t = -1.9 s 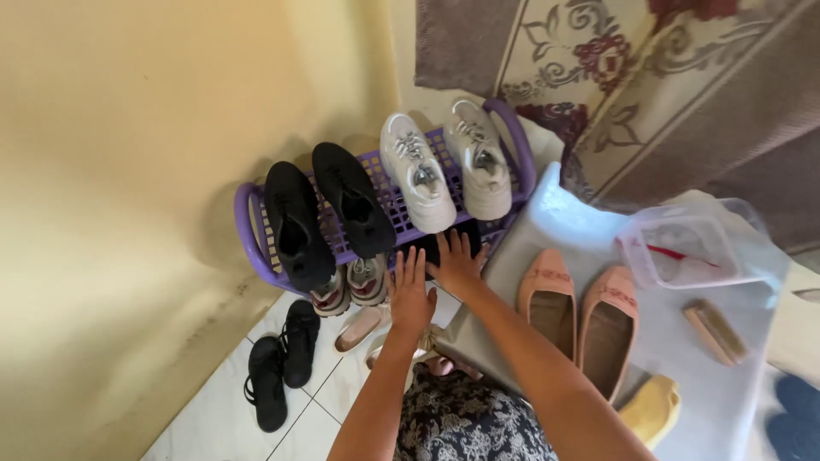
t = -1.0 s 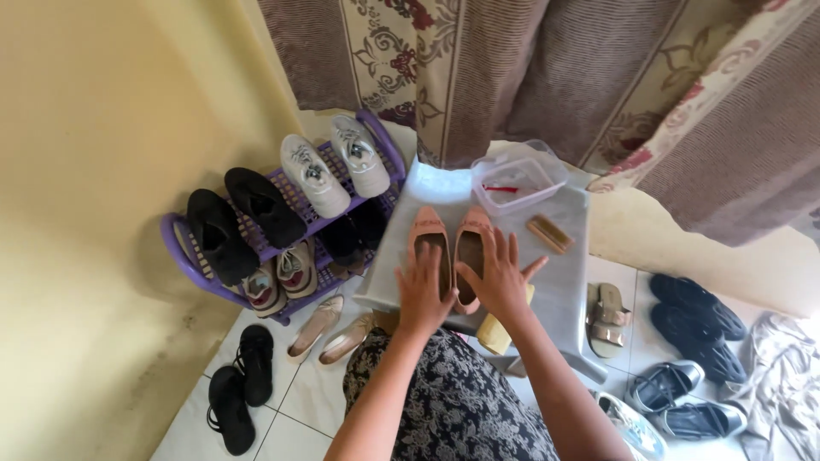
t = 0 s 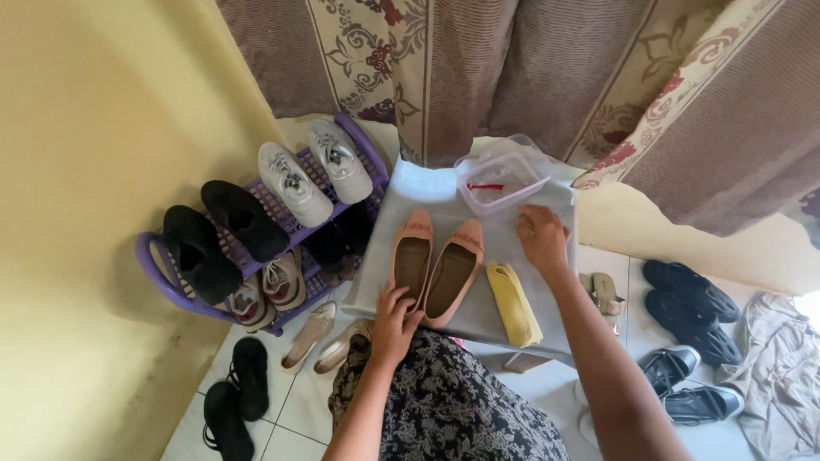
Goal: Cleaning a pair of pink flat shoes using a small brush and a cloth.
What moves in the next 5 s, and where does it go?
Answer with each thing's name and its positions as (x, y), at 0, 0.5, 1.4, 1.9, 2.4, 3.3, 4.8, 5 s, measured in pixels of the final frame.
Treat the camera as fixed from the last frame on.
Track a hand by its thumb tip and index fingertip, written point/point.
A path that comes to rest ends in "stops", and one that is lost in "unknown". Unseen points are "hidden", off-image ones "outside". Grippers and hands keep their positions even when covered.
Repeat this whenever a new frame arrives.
red toothbrush: (487, 187) (500, 199) (523, 197) (535, 205) (547, 205) (542, 305) (541, 270) (522, 274)
yellow cloth: (514, 305) (514, 305) (514, 305) (514, 305) (514, 305) (514, 305) (541, 312) (528, 306)
pink flat shoe: (411, 260) (417, 254) (421, 277) (428, 292) (425, 294) (426, 285) (423, 277) (423, 277)
left hand: (422, 308)/(415, 303) (417, 319)/(412, 312) (417, 325)/(415, 315) (417, 331)/(418, 321) (412, 333)/(416, 321) (407, 329)/(406, 316) stops
right hand: (518, 225)/(519, 210) (525, 200)/(534, 198) (551, 203)/(549, 202) (565, 211)/(552, 207) (564, 222)/(556, 210) (559, 335)/(556, 327) (520, 316)/(549, 291) (520, 315)/(540, 298)

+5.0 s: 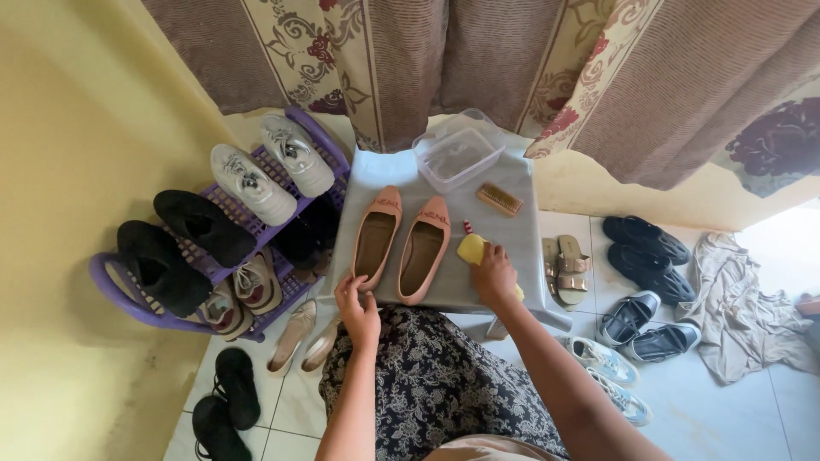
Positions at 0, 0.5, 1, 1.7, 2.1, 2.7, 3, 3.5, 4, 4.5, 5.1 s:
red toothbrush: (469, 229) (498, 222) (480, 249) (453, 244) (453, 244) (453, 244) (453, 244) (458, 231) (458, 235) (481, 248) (494, 250)
yellow cloth: (477, 254) (502, 258) (488, 265) (480, 243) (482, 244) (500, 253) (502, 263) (493, 261) stops
left hand: (368, 290)/(368, 276) (369, 290)/(369, 276) (367, 292)/(367, 278) (367, 293)/(367, 280) (411, 297)/(400, 293) stops
right hand: (473, 266)/(488, 248) (490, 258)/(499, 255) (486, 253)/(478, 254) (442, 261)/(471, 228) (462, 268)/(483, 227) (515, 245)/(517, 234) (510, 265)/(525, 239) (440, 260)/(455, 240) (456, 254)/(464, 233) (494, 260)/(491, 255) (498, 269)/(509, 254)

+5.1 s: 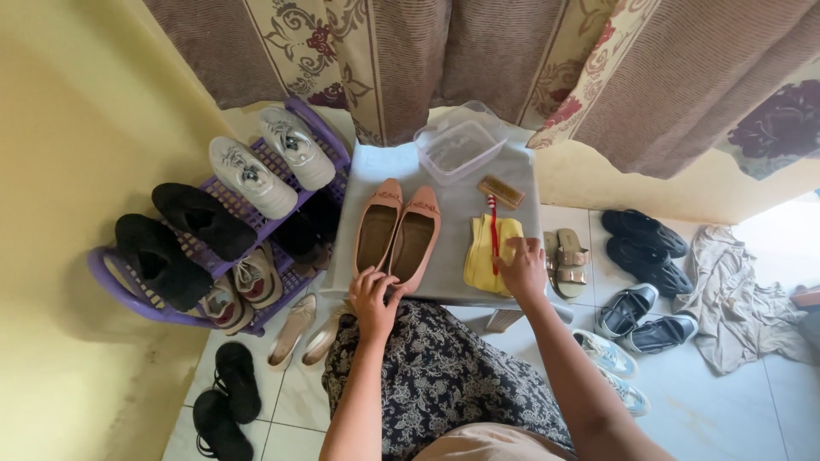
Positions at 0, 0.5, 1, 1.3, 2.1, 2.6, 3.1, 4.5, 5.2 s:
red toothbrush: (493, 233) (493, 233) (493, 233) (493, 233) (493, 233) (496, 204) (439, 215) (460, 213) (473, 236)
yellow cloth: (491, 255) (505, 256) (495, 252) (491, 254) (488, 255) (495, 251) (471, 254) (471, 266) (474, 260)
right hand: (498, 261)/(509, 246) (516, 254)/(540, 246) (505, 236)/(506, 232) (472, 254)/(486, 227) (479, 250)/(515, 227) (492, 245)/(498, 238) (462, 241)/(470, 226) (473, 238)/(475, 261) (465, 271)/(476, 267)

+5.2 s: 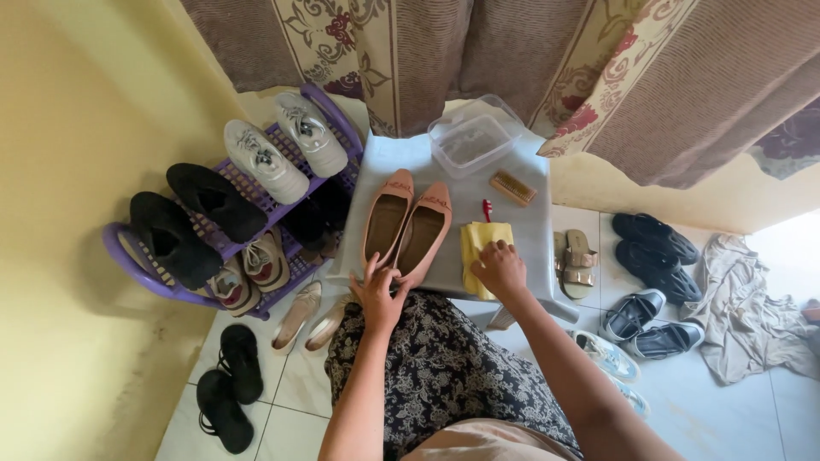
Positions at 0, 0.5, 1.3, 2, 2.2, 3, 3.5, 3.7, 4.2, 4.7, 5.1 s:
red toothbrush: (487, 211) (487, 211) (510, 233) (488, 138) (474, 123) (495, 122) (495, 132) (499, 133) (514, 155) (460, 240) (447, 240)
yellow cloth: (486, 254) (510, 261) (504, 249) stops
right hand: (475, 264)/(486, 260) (556, 251)/(566, 236) (516, 252)/(514, 239) (503, 158)/(496, 148) (496, 128)/(486, 127) (533, 138)/(523, 131) (525, 157)/(507, 171) (524, 159)/(507, 173) (521, 191)/(509, 186) (490, 264)/(480, 249) (486, 259)/(473, 248)

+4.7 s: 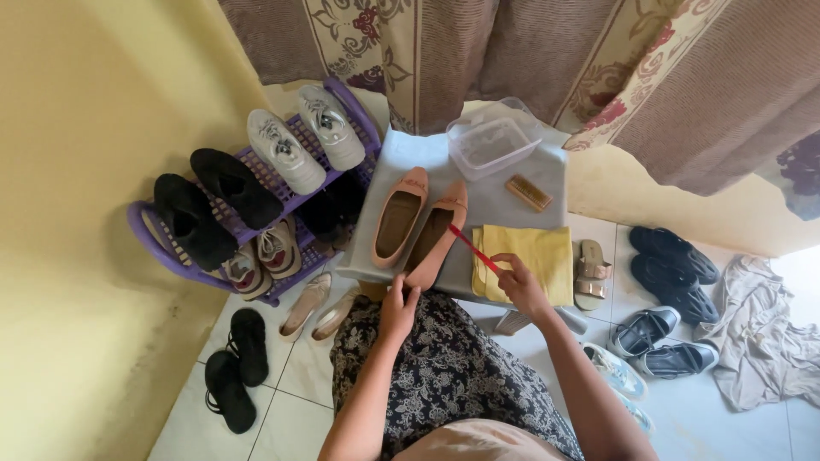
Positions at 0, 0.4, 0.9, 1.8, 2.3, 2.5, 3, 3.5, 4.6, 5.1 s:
red toothbrush: (477, 251) (471, 249) (473, 245) (471, 246) (480, 242) (471, 252) (456, 269) (473, 242) (477, 243) (469, 258)
right hand: (502, 275)/(492, 259) (498, 270)/(486, 258) (500, 267)/(491, 257) (502, 265)/(485, 249) (510, 262)/(493, 245) (506, 267)/(488, 253) (492, 277)/(475, 270) (501, 262)/(485, 246) (502, 263)/(490, 250) (501, 270)/(487, 260)

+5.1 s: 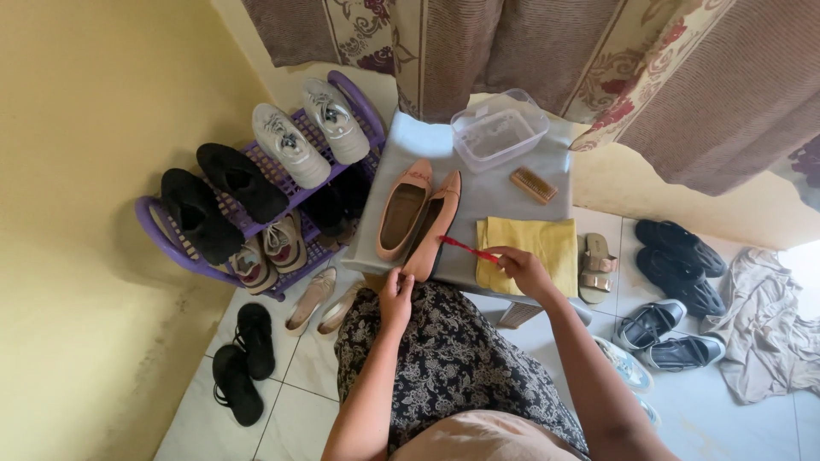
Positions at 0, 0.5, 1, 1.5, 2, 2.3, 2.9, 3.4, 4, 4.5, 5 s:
red toothbrush: (471, 250) (483, 219) (466, 233) (472, 241) (453, 256) (457, 255) (462, 254) (455, 262) (450, 265) (464, 240) (463, 242)
right hand: (504, 261)/(489, 252) (507, 241)/(496, 228) (496, 243)/(483, 234) (498, 258)/(488, 245) (478, 272)/(471, 261) (480, 267)/(474, 256) (484, 268)/(479, 257) (479, 274)/(474, 262) (478, 274)/(472, 266) (482, 258)/(478, 247) (487, 251)/(483, 243)

